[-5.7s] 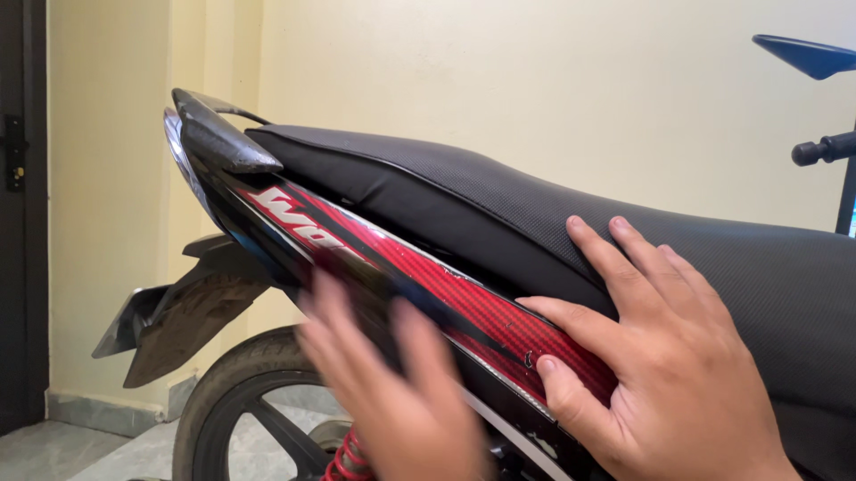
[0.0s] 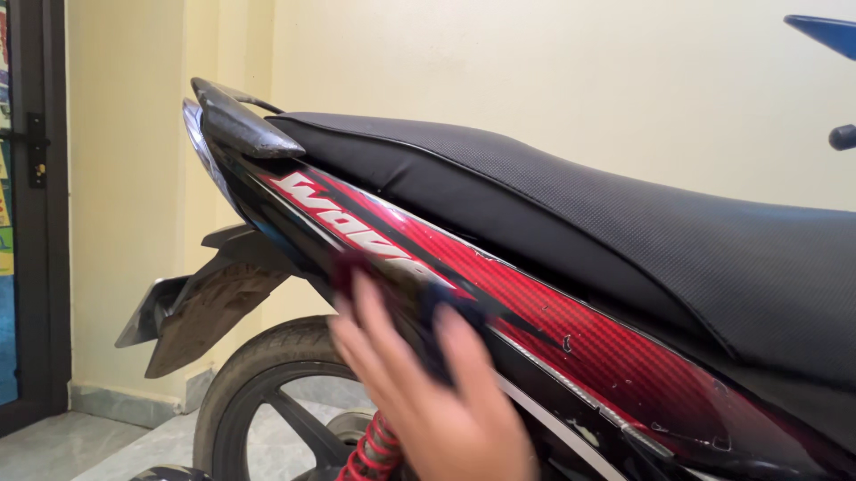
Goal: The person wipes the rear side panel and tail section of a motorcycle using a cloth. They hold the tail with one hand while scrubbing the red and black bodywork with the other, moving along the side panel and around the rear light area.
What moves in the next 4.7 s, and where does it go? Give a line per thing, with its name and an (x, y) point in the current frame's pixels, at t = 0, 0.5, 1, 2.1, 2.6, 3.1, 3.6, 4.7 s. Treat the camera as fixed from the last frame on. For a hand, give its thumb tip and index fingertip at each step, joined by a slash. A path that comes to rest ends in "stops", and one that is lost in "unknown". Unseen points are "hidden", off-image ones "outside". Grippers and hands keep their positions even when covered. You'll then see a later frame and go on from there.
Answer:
dark multicolored cloth: (408, 305) (437, 298) (426, 297) (335, 255) (326, 185) (315, 167) (355, 184) (390, 322)
left hand: (446, 316)/(362, 280) (475, 321)/(390, 267) (475, 329)/(388, 265) (365, 267)/(297, 228) (339, 203)/(309, 164) (326, 179)/(296, 145) (373, 200)/(356, 165) (419, 346)/(348, 294)

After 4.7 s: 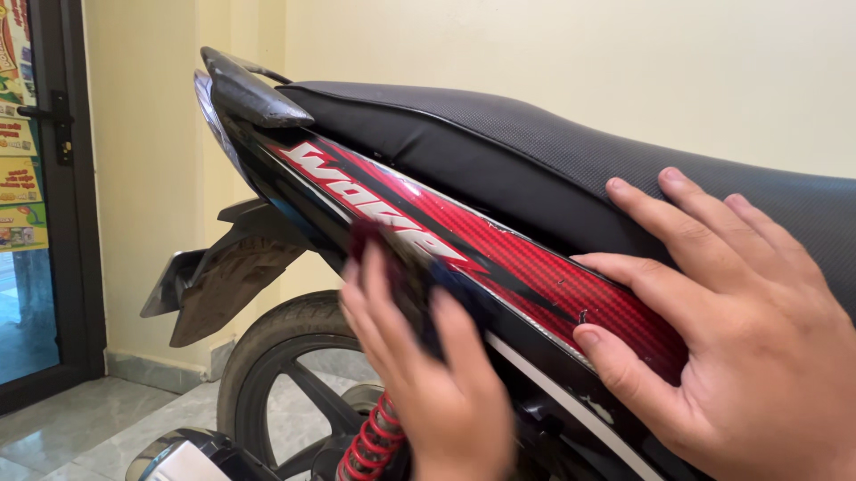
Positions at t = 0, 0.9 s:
dark multicolored cloth: (412, 278) (450, 228)
left hand: (438, 300)/(373, 253) (490, 257)/(451, 192)

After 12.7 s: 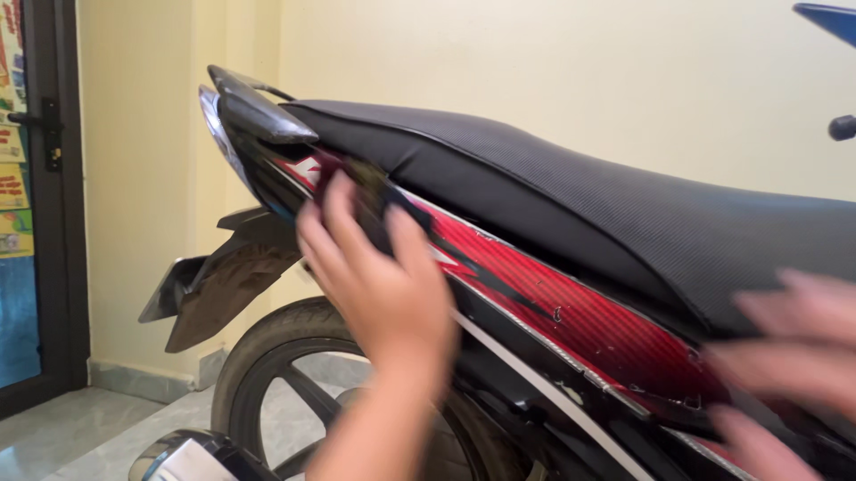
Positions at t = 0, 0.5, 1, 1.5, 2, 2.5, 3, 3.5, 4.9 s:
dark multicolored cloth: (365, 200) (403, 207) (421, 227) (410, 280) (470, 284) (480, 251) (454, 263) (408, 253) (468, 220)
left hand: (394, 218)/(348, 181) (426, 223)/(387, 179) (443, 242)/(405, 197) (426, 277)/(367, 243) (486, 300)/(431, 246) (505, 278)/(494, 226) (469, 284)/(428, 229) (424, 269)/(379, 224) (484, 245)/(484, 200)
right hand: (732, 428)/(717, 367) (597, 303)/(577, 252) (596, 305)/(579, 258) (599, 303)/(582, 263) (595, 300)/(583, 273) (592, 300)/(580, 272) (592, 299)/(581, 271) (591, 301)/(578, 275) (600, 294)/(584, 270)

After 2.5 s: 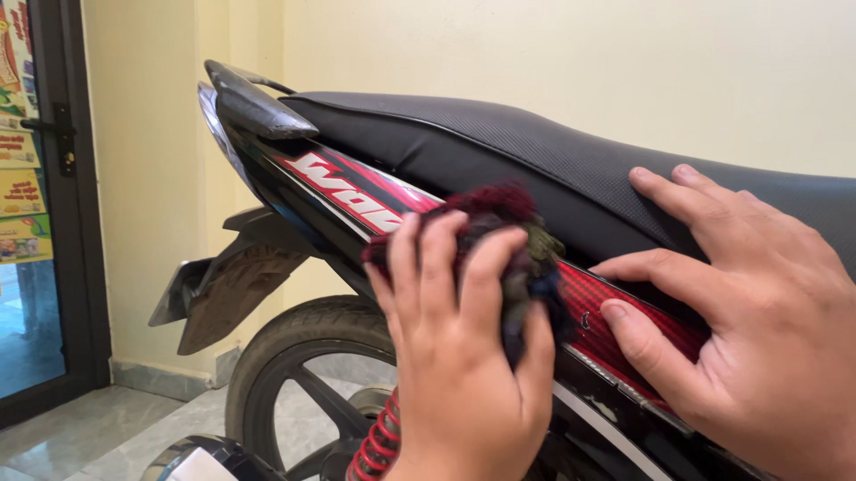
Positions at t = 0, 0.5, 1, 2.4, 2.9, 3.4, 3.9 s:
dark multicolored cloth: (488, 254) (461, 268) (412, 257) (475, 220) (369, 211) (365, 192) (327, 176)
left hand: (517, 284)/(504, 227) (477, 290)/(431, 232) (429, 274)/(381, 226) (493, 247)/(493, 198) (393, 242)/(355, 201) (386, 218)/(356, 177) (359, 199)/(323, 165)

